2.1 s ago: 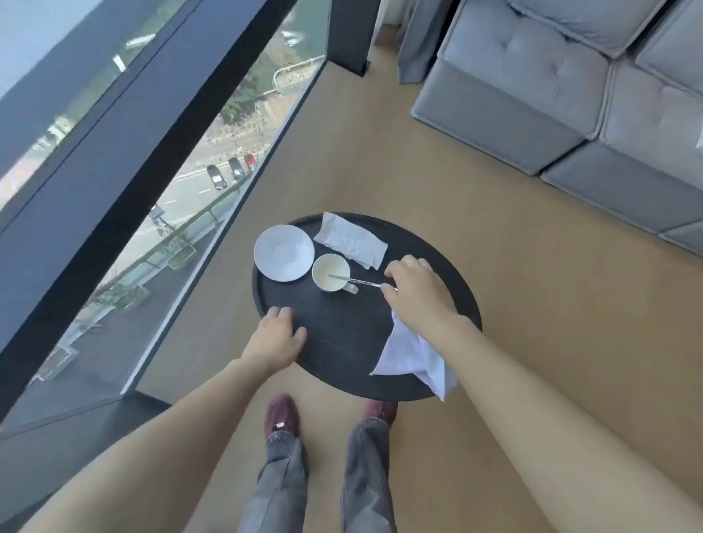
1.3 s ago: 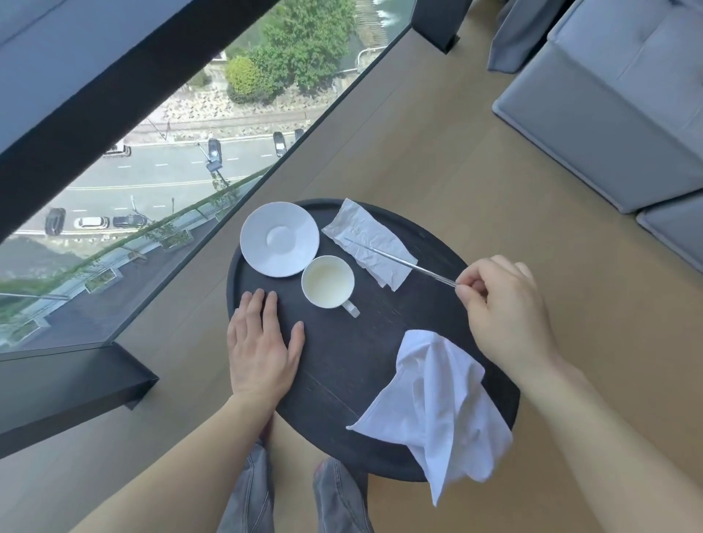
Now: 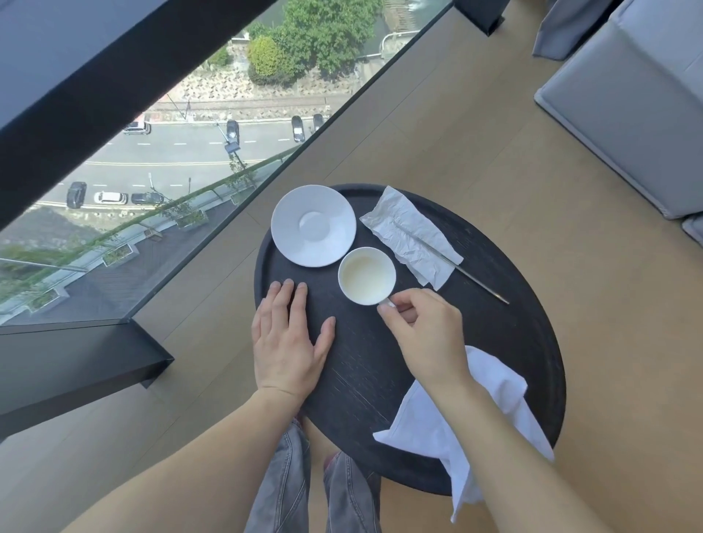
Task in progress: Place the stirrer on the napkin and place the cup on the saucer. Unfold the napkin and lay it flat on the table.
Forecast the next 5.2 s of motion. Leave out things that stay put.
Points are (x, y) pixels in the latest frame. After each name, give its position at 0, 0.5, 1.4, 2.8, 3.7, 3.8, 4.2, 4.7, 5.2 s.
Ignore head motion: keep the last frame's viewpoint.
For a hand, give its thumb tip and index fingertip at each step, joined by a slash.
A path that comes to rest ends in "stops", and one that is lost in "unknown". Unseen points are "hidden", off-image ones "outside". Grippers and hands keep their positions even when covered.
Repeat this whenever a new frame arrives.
white cup with handle: (367, 276) (372, 268) (311, 215) (316, 223) stops
white cloth napkin: (448, 423) (448, 423) (448, 423) (461, 395) (477, 485) (503, 502) outside outside (435, 407)
left hand: (325, 316)/(295, 287) (324, 319)/(294, 289) (323, 316)/(295, 287) (400, 427)/(382, 448) (361, 480)/(357, 512) (366, 529)/outside unknown
right hand: (387, 301)/(389, 309) (398, 296)/(399, 304) (332, 241)/(337, 252) (492, 504)/(492, 528) outside unknown

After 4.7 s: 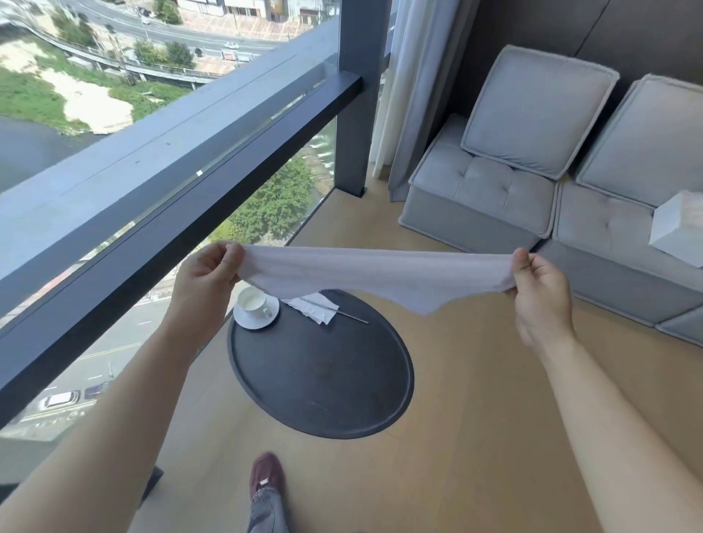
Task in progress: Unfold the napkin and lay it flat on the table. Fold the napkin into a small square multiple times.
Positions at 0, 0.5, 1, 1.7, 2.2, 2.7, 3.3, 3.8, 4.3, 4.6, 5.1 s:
white cloth napkin: (376, 275) (328, 378) (320, 395) (318, 386) (320, 387) (336, 373) (349, 377) (345, 367) (322, 369) (319, 374) (316, 374)
left hand: (241, 245)/(252, 257) (232, 418)/(242, 425) (240, 380)/(245, 391) (248, 359)/(247, 365) (318, 403)/(306, 377) (335, 385)/(325, 358) (365, 394)/(354, 365) (369, 317)/(365, 344) (300, 359)/(290, 367) (289, 362)/(287, 365) (311, 374)/(306, 351)
right hand: (520, 245)/(506, 269) (431, 405)/(430, 423) (407, 365)/(404, 375) (392, 350)/(395, 361) (346, 395)/(355, 368) (371, 377)/(382, 353) (423, 379)/(428, 394) (380, 354)/(374, 347) (311, 401)/(311, 397) (293, 423)/(291, 417) (335, 375)/(336, 358)

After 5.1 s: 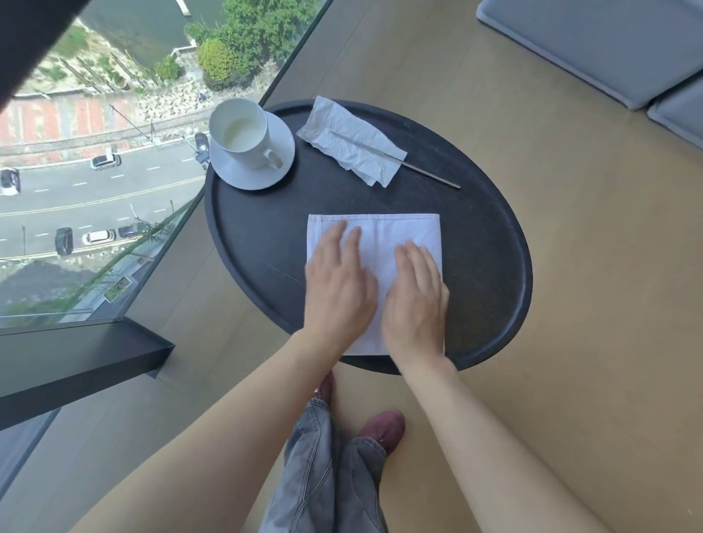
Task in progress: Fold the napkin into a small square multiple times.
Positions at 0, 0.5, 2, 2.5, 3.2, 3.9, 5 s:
white cloth napkin: (376, 282) (380, 281) (452, 199) (390, 292) (390, 283) (393, 283) (424, 283)
left hand: (359, 273)/(349, 233) (375, 276)/(351, 236) (357, 186)/(355, 201) (333, 268)/(330, 286) (335, 245)/(317, 255) (382, 299)/(367, 250) (405, 294)/(399, 247)
right hand: (405, 281)/(403, 249) (400, 278)/(425, 238) (556, 199)/(548, 207) (462, 280)/(461, 293) (456, 264)/(472, 269) (409, 302)/(440, 265) (486, 297)/(478, 284)

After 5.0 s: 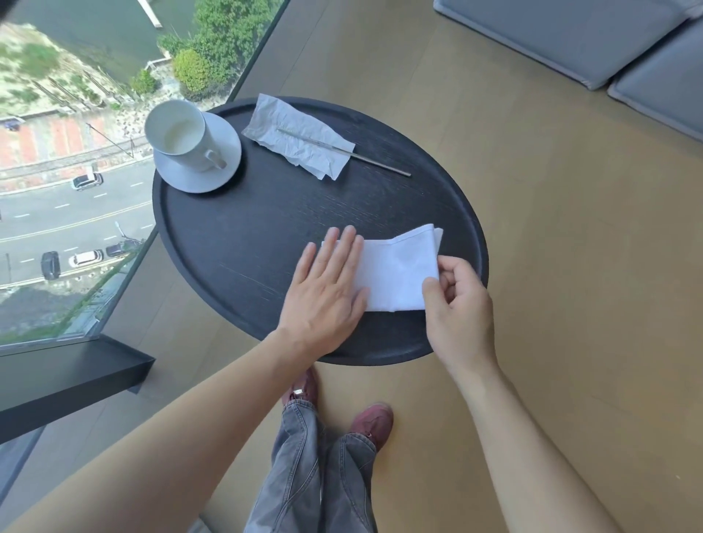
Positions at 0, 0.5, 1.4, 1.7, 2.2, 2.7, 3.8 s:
white cloth napkin: (376, 273) (353, 269) (351, 276) (349, 281) (331, 289) (282, 224) (274, 193)
left hand: (360, 286)/(351, 239) (308, 275)/(298, 235) (337, 281)/(329, 242) (334, 261)/(330, 248) (318, 268)/(308, 264) (242, 212)/(262, 205) (261, 217)/(264, 174)
right hand: (433, 280)/(424, 268) (324, 284)/(332, 262) (362, 283)/(373, 245) (362, 268)/(368, 238) (355, 259)/(356, 263) (309, 203)/(313, 198) (282, 225)/(305, 189)

